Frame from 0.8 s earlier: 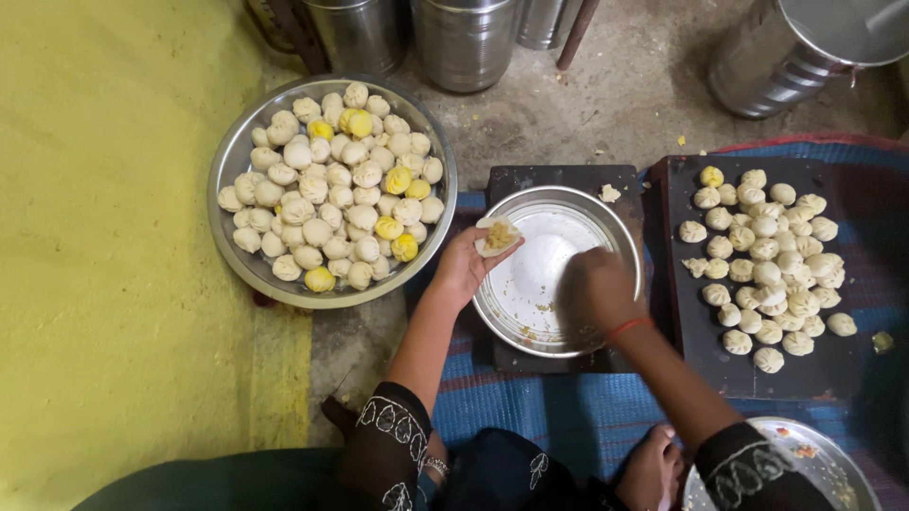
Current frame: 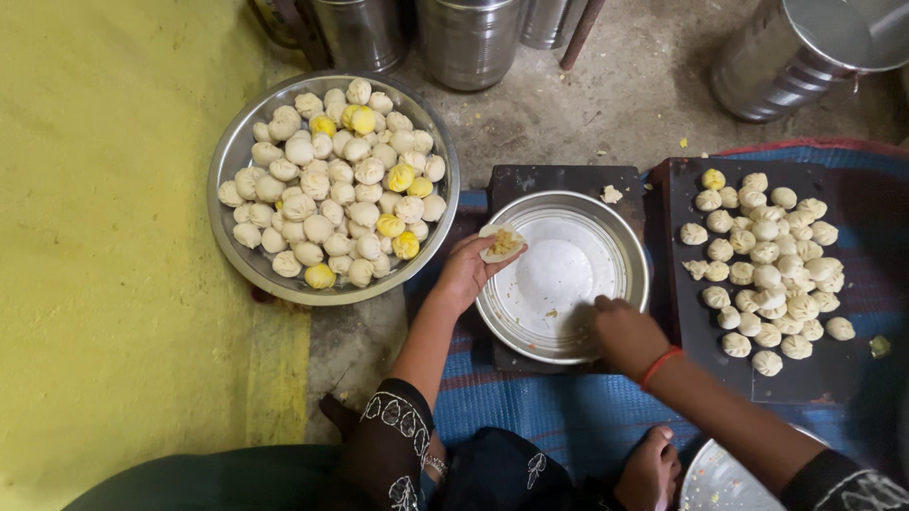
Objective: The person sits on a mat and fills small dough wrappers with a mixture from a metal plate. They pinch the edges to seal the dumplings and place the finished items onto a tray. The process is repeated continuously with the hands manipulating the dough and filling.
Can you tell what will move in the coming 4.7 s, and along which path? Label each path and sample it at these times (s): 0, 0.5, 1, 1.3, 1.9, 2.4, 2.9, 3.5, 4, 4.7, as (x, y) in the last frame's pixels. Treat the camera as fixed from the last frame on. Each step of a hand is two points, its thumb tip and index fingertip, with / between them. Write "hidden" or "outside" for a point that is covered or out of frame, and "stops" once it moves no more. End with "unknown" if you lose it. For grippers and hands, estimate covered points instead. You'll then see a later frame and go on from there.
dough wrapper with filling: (501, 243) (503, 242) (506, 246) (512, 246) (552, 258) (537, 236) (540, 238) (558, 256) (570, 252) (574, 255)
left hand: (492, 237)/(510, 234) (497, 237)/(511, 233) (500, 241)/(511, 236) (501, 234)/(519, 236) (551, 251)/(562, 249) (527, 221)/(548, 227) (526, 223)/(550, 227) (560, 249)/(572, 246) (568, 247)/(581, 244) (576, 250)/(587, 249)
right hand: (599, 331)/(591, 319) (538, 356)/(531, 350) (536, 355)/(534, 355) (544, 316)/(529, 316) (573, 259)/(567, 250) (570, 319)/(566, 306) (560, 342)/(549, 328) (580, 260)/(577, 250) (611, 276)/(596, 253) (598, 262)/(594, 257)

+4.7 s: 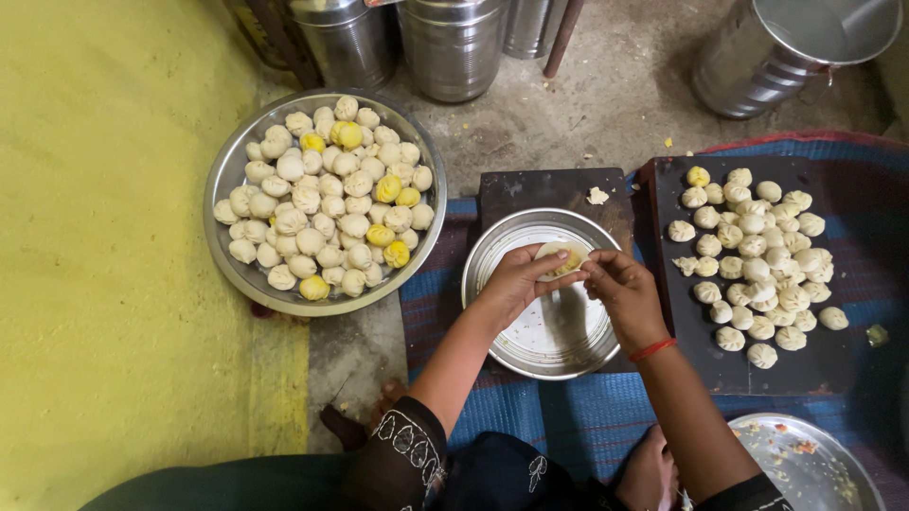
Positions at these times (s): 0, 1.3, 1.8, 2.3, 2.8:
dough wrapper with filling: (562, 260) (570, 285) stops
left hand: (564, 254)/(575, 253) (572, 280)/(579, 273) stops
right hand: (586, 266)/(582, 261) (582, 288)/(585, 278) (584, 292)/(586, 278) stops

